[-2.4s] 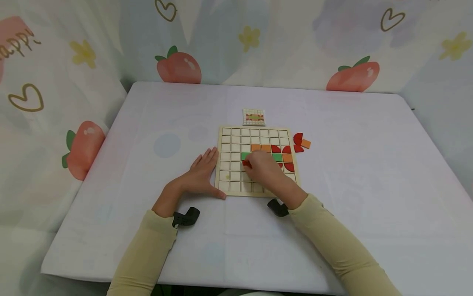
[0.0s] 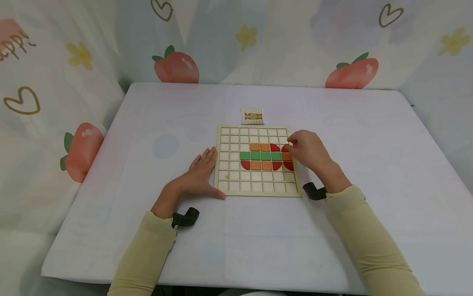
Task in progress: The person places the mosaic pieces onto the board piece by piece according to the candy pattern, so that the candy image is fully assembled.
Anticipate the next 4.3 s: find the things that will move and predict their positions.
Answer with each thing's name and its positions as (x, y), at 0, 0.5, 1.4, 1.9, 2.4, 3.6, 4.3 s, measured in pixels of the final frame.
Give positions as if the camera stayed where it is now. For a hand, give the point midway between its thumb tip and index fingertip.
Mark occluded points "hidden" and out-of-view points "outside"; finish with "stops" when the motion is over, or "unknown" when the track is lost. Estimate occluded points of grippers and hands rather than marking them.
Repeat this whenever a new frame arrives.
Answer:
red quarter-circle tile: hidden (297, 145) (296, 145) (296, 145) (297, 146) (273, 139) (251, 147)
right hand: (295, 145) (302, 145) (303, 149) (304, 149) (305, 150) (280, 143) (260, 150)

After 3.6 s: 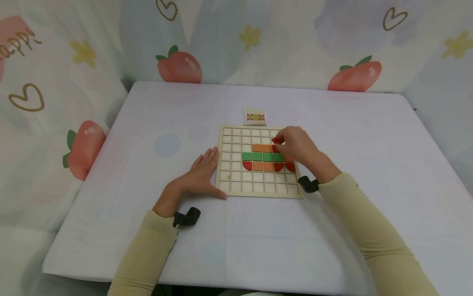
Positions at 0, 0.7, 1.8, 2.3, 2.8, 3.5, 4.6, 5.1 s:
red quarter-circle tile: (276, 141) (254, 147) (246, 148) stops
right hand: (282, 144) (262, 151) (253, 151) (253, 151) (253, 151) (259, 149) (289, 143) (305, 143)

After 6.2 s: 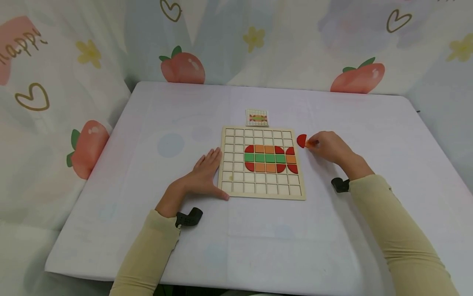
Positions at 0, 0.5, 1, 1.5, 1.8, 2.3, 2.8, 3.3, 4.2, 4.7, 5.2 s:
orange square tile: (309, 144) (309, 145) (298, 145) (282, 145) (272, 148) (255, 152) (243, 154) (237, 157) stops
right hand: (316, 147) (317, 147) (304, 148) (288, 149) (278, 151) (262, 157) (251, 158) (247, 160) (247, 162) (249, 157) (265, 149)

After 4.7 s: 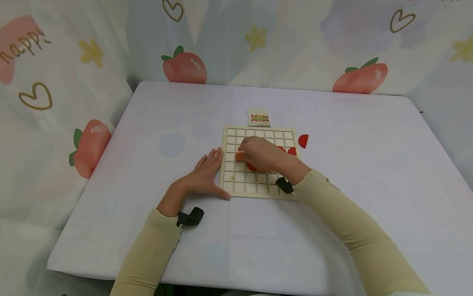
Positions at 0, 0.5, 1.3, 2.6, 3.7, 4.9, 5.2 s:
red quarter-circle tile: (304, 137) (304, 137) hidden (307, 138) (311, 138) (263, 146) (258, 148)
right hand: (250, 157) (267, 149) (299, 139) (314, 142) (316, 142) (267, 149) (262, 151)

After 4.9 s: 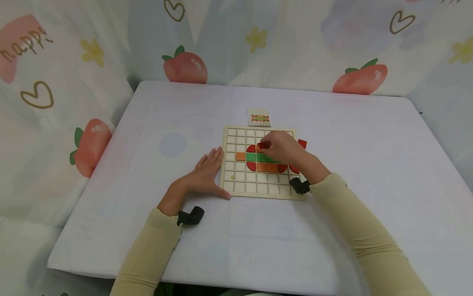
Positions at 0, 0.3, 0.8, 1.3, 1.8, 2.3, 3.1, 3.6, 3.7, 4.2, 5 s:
red quarter-circle tile: (264, 146) (259, 147) (249, 146) (243, 146) (240, 146) stops
right hand: (268, 149) (263, 151) (255, 152) (251, 151) (250, 151) (249, 151) (247, 149) (252, 146) (255, 145) (264, 143) (286, 137)

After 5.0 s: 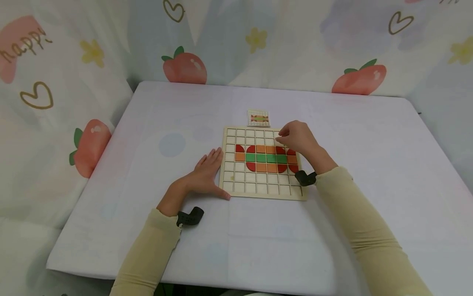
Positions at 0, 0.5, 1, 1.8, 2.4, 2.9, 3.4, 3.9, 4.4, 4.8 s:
red quarter-circle tile: hidden hidden (301, 144) (302, 142) (303, 139) (287, 144) (270, 150) (256, 158) (246, 163) (241, 166)
right hand: (286, 138) (301, 138) (312, 143) (309, 144) (310, 142) (295, 146) (278, 153) (264, 162) (254, 167) (249, 169)

